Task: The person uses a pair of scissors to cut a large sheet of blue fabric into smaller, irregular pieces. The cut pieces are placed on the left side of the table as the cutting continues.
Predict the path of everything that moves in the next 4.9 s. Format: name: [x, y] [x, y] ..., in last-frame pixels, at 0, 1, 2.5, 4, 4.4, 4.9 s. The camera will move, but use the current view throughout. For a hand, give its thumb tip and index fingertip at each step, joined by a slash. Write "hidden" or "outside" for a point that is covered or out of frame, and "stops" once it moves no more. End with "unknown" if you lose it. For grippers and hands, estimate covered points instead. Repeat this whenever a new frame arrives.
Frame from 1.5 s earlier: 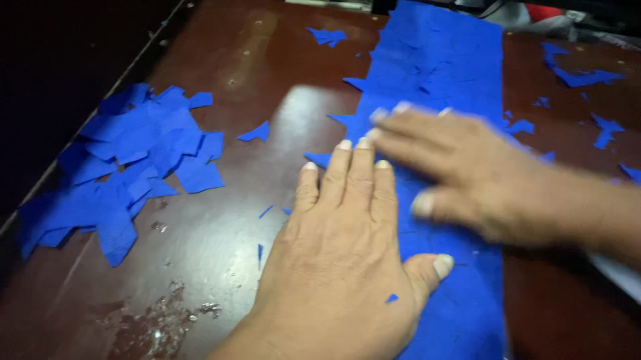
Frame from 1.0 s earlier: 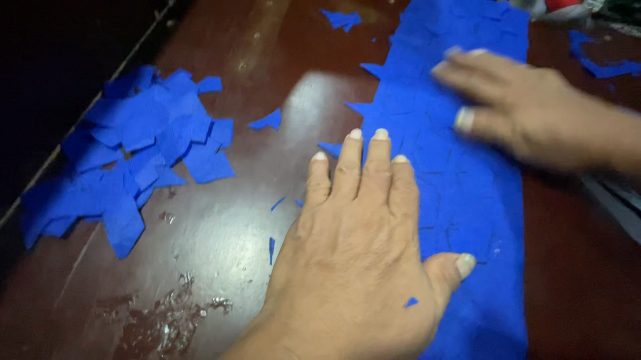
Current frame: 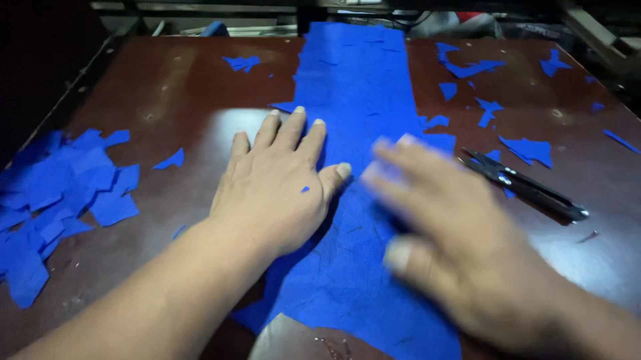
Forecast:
large blue fabric sheet: [356, 170] [356, 170] [356, 170] [385, 144] [401, 117] [401, 100]
black thread snip scissors: [523, 186] [523, 186] [523, 186] hidden hidden [566, 167]
left hand: [345, 169]/[320, 127] [283, 162]/[267, 188] [340, 212]/[329, 170] [349, 136]/[337, 144] [341, 139]/[328, 147] [355, 130]/[349, 135]
right hand: [393, 254]/[370, 177] [433, 258]/[410, 220] [429, 243]/[438, 196] [462, 172]/[447, 132] [512, 186]/[499, 185] [585, 132]/[578, 143]

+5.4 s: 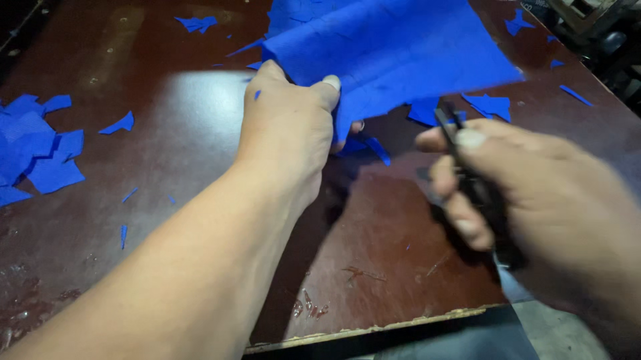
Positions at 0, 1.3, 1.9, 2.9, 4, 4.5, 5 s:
large blue fabric sheet: [376, 48] [370, 37] [401, 52] [394, 32] [383, 35] stops
black thread snip scissors: [476, 180] [419, 176] [470, 171] [460, 170] [462, 153] [463, 152] [468, 158]
left hand: [336, 79]/[319, 70] [364, 75]/[337, 95] [438, 87]/[400, 103] [416, 93]/[394, 109] [425, 81]/[402, 104] [421, 84]/[402, 105] [425, 81]/[400, 110]
right hand: [459, 137]/[424, 143] [410, 116]/[382, 142] [468, 115]/[440, 131] [458, 123]/[439, 164] [461, 108]/[444, 136] [461, 106]/[447, 133] [464, 110]/[453, 139]

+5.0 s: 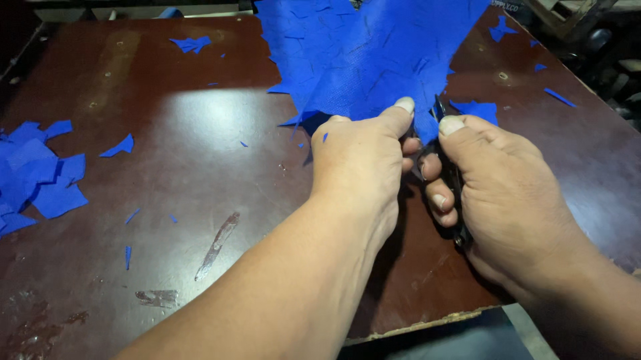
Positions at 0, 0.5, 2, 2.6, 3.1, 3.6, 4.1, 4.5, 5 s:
large blue fabric sheet: [366, 57] [369, 61] [365, 69] [366, 71] [369, 70] [375, 71] [372, 72] [372, 74] [379, 73]
left hand: [407, 97]/[387, 125] [416, 96]/[382, 123] [414, 100]/[383, 127] [418, 105]/[390, 125] [422, 114]/[406, 140] [427, 116]/[416, 137] [426, 112]/[398, 128] [429, 117]/[399, 130] [431, 121]/[410, 142]

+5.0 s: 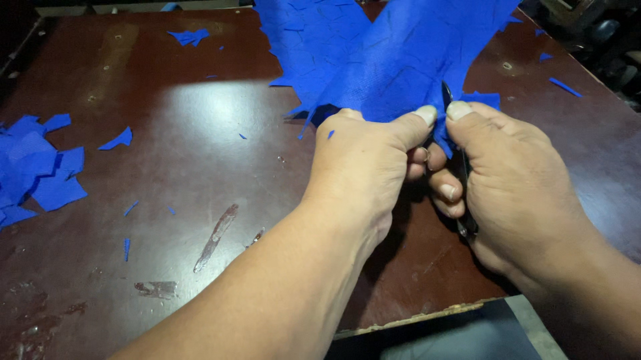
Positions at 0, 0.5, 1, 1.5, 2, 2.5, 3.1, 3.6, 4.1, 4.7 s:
black thread snip scissors: [458, 160] [454, 156] [453, 156] [464, 165] [423, 170] [424, 168] [424, 171] [421, 167] stops
left hand: [432, 109]/[411, 131] [437, 109]/[427, 131] [438, 108]/[431, 130] [384, 97]/[324, 82] [369, 99]/[363, 105] [373, 107]/[362, 109] [371, 94]/[362, 102] [377, 97]/[365, 109] [381, 100]/[363, 113] [386, 106]/[373, 116]
right hand: [450, 107]/[439, 142] [451, 102]/[443, 133] [443, 109]/[447, 132] [466, 116]/[426, 129] [405, 120]/[386, 147] [404, 119]/[400, 155] [408, 121]/[386, 143] [405, 117]/[403, 168] [408, 118]/[404, 168] [406, 114]/[404, 154]

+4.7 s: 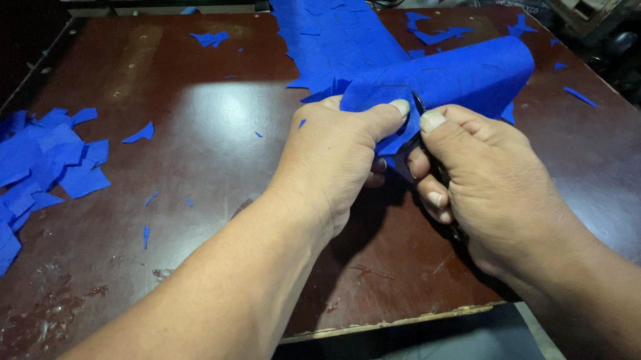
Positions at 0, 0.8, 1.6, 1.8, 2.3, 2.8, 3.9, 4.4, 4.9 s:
large blue fabric sheet: [403, 72] [393, 76] [352, 80] [353, 82] [326, 96] [303, 91] stops
black thread snip scissors: [437, 165] [434, 161] [430, 141] [430, 151] [383, 146] [339, 157] [333, 158] stops
left hand: [403, 107]/[390, 117] [410, 110]/[394, 124] [369, 127]/[344, 125] [346, 115]/[336, 120] [298, 111]/[287, 116] [281, 105]/[273, 123] [283, 104]/[273, 125] [284, 111]/[266, 129] [275, 109]/[248, 129]
right hand: [422, 116]/[419, 154] [422, 108]/[421, 139] [417, 87]/[395, 112] [414, 105]/[396, 130] [355, 100]/[332, 135] [311, 123]/[295, 145] [304, 118]/[304, 148] stops

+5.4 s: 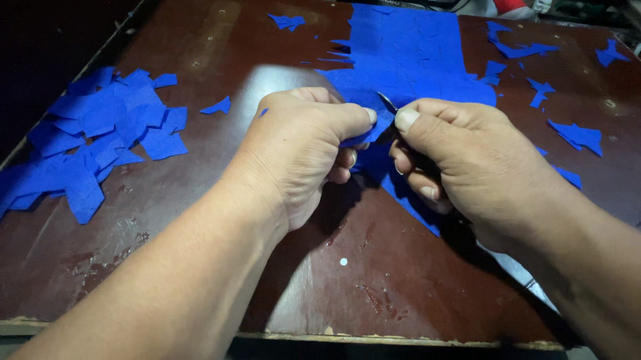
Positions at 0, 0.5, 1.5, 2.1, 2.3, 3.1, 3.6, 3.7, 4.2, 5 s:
large blue fabric sheet: [406, 85] [404, 87] [397, 89] [404, 104] [404, 105] [387, 105] [390, 110] [390, 111] [392, 118] [387, 122]
black thread snip scissors: [421, 158] [419, 156] [436, 156] [450, 125] [453, 136] [421, 141] [424, 150] [432, 147] [449, 115] [404, 148]
left hand: [372, 118]/[352, 126] [372, 101]/[340, 122] [361, 122]/[344, 102] [362, 120]/[349, 112] [350, 97]/[348, 100] [328, 100]/[314, 87] [339, 108]/[339, 109] [335, 126]/[309, 93] [331, 140]/[319, 60] [331, 113]/[317, 89]
right hand: [399, 113]/[403, 151] [396, 113]/[404, 157] [420, 112]/[388, 135] [457, 74]/[423, 93] [471, 86]/[435, 95] [402, 88]/[377, 105] [409, 95]/[386, 108] [421, 94]/[398, 104] [435, 62]/[407, 79] [375, 109]/[373, 167]

